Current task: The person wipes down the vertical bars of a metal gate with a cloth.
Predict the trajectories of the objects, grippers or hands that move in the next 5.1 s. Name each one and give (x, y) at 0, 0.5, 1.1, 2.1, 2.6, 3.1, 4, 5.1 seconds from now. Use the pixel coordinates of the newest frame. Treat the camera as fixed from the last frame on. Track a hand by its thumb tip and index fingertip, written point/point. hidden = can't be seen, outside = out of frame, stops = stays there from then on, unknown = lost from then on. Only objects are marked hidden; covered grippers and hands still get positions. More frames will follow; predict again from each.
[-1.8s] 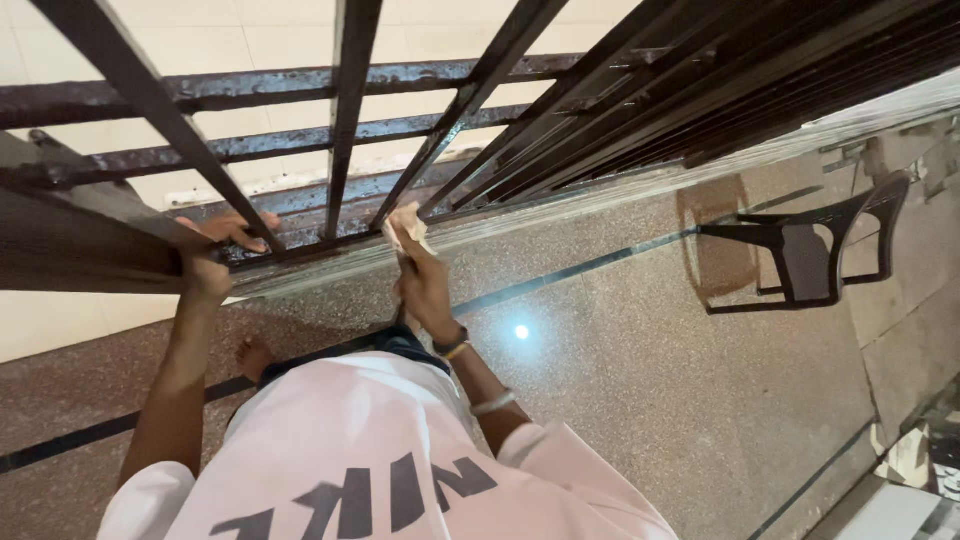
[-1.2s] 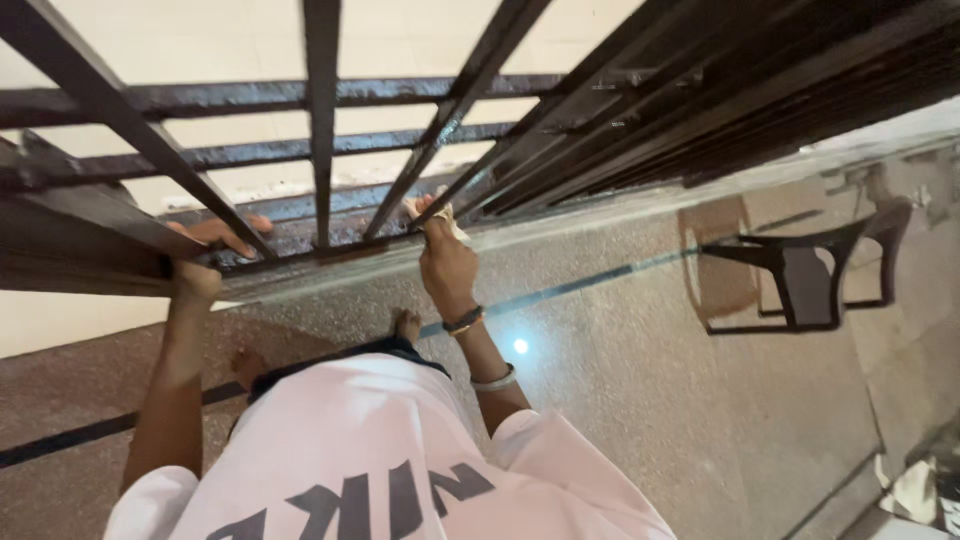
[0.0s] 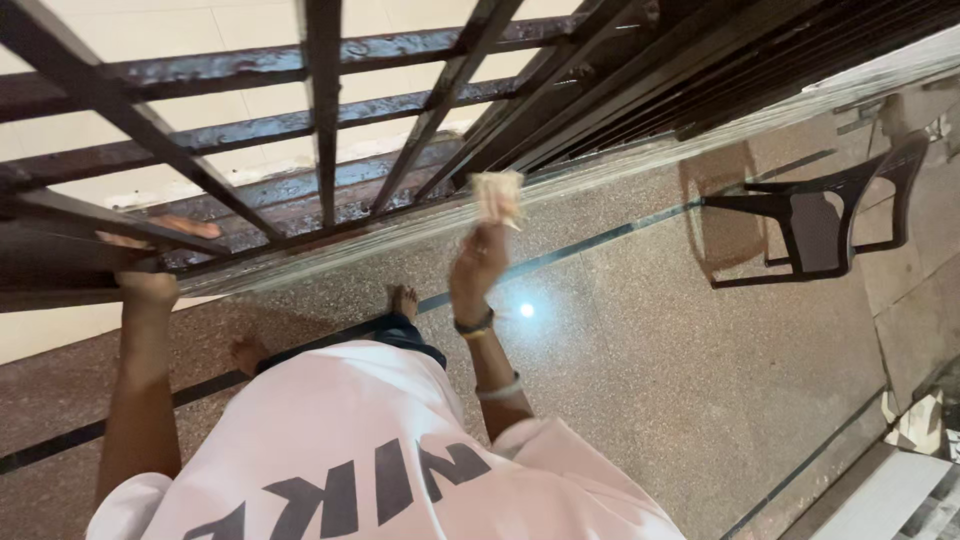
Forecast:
small beige cloth: (497, 197) (430, 183) (405, 179) (456, 180) (480, 147) (542, 97) (515, 124) (486, 136)
left hand: (103, 235)/(188, 248) (90, 247)/(174, 254) (63, 249)/(160, 255) (74, 243)/(156, 252) (75, 244)/(145, 235) (72, 240)/(152, 216) (89, 240)/(149, 234) (176, 218)/(240, 240)
right hand: (479, 223)/(472, 221) (426, 213)/(426, 188) (419, 198)/(403, 181) (480, 197)/(467, 188) (468, 164)/(463, 150) (507, 121)/(503, 122) (527, 148)/(507, 133) (487, 159)/(474, 160)

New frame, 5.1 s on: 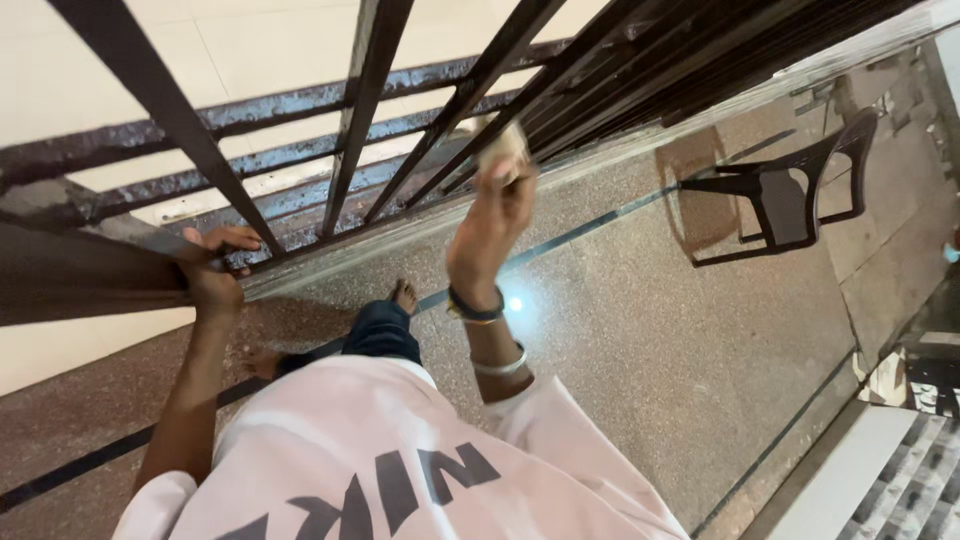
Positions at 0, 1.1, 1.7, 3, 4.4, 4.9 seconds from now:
small beige cloth: (502, 147) (422, 215) (410, 160) (412, 190) (323, 215) (319, 236)
left hand: (191, 234)/(251, 252) (116, 245)/(198, 255) (137, 239)/(215, 255) (159, 232)/(196, 219) (325, 220)/(285, 161) (326, 228)/(289, 188)
right hand: (504, 169)/(490, 169) (401, 233)/(409, 230) (404, 201)/(395, 198) (398, 212)/(404, 204) (523, 193)/(518, 174) (478, 169)/(511, 138)

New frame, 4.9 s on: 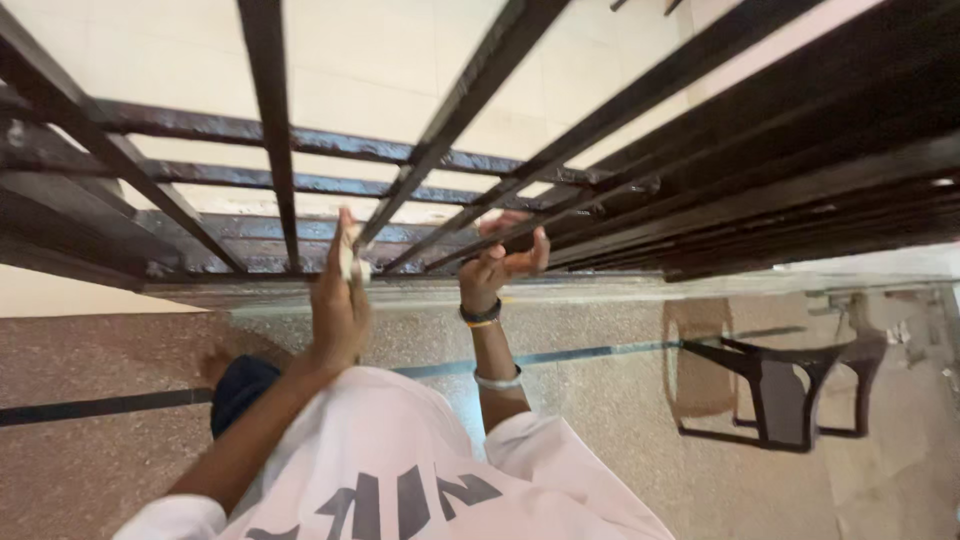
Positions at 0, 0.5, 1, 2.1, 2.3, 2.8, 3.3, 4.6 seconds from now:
small beige cloth: (353, 261) (364, 257) (392, 235) (364, 246) (391, 228) (339, 256) (342, 272) (288, 262)
left hand: (360, 257)/(343, 215) (365, 262)/(355, 215) (397, 247)/(391, 207) (369, 258)/(366, 220) (397, 252)/(386, 201) (351, 261)/(338, 234) (346, 277)/(338, 244) (305, 265)/(299, 236)
right hand: (503, 245)/(538, 228) (510, 242)/(534, 226) (515, 243)/(538, 227) (519, 242)/(539, 224) (514, 227)/(531, 227) (502, 231)/(518, 235) (505, 233)/(519, 236) (508, 240)/(520, 242)

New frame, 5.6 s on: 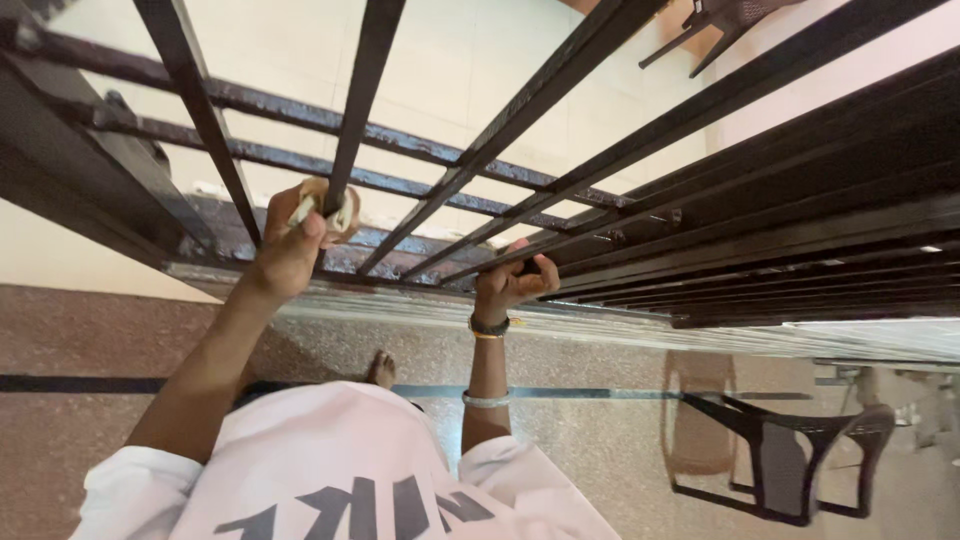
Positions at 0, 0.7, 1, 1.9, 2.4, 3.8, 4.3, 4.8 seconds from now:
small beige cloth: (324, 208) (315, 241) (223, 303) (256, 257) (261, 269) (252, 197) (259, 226) (272, 238)
left hand: (313, 223)/(332, 241) (318, 244)/(313, 204) (223, 301)/(216, 279) (263, 254)/(246, 213) (259, 270)/(251, 227) (235, 163)/(247, 143) (225, 183)/(270, 214) (241, 227)/(287, 229)

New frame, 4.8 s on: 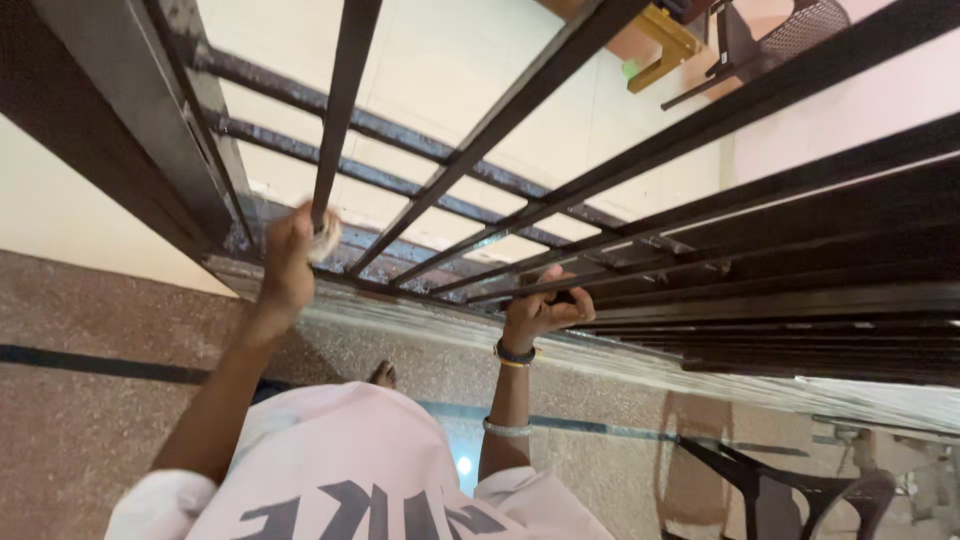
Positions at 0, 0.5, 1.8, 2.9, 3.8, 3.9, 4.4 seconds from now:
small beige cloth: (324, 237) (320, 212) (335, 195) (241, 259) (252, 203) (258, 226) (237, 201)
left hand: (299, 225)/(337, 229) (345, 228)/(325, 182) (344, 214)/(342, 194) (236, 273)/(222, 250) (263, 219)/(234, 168) (272, 241)/(243, 197) (291, 205)/(211, 142)

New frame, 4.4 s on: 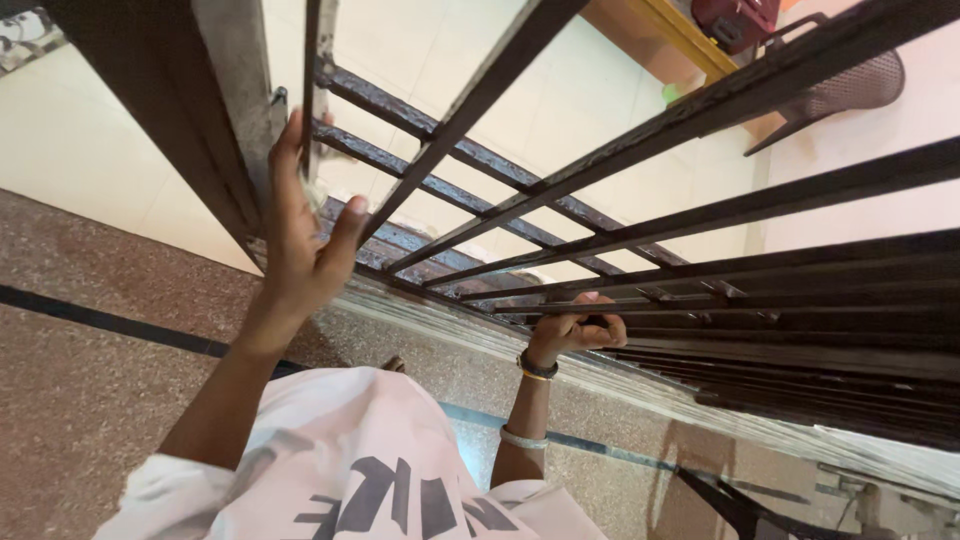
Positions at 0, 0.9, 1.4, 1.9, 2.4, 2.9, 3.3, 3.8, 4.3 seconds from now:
small beige cloth: (312, 189) (320, 222) (335, 181) (333, 194) (363, 136) (334, 242) (443, 351) (630, 320) (611, 305)
left hand: (360, 201)/(300, 130) (311, 244)/(312, 230) (329, 184)/(282, 185) (321, 207)/(309, 193) (353, 152)/(273, 131) (325, 271)/(314, 253) (456, 358)/(462, 329) (369, 249)/(335, 236) (372, 244)/(337, 216)
right hand: (594, 296)/(600, 311) (593, 288)/(599, 304) (590, 292)/(600, 307) (597, 299)/(602, 311) (596, 302)/(600, 316) (597, 304)/(612, 320) (450, 361)/(464, 337) (636, 298)/(661, 317) (604, 295)/(606, 314)

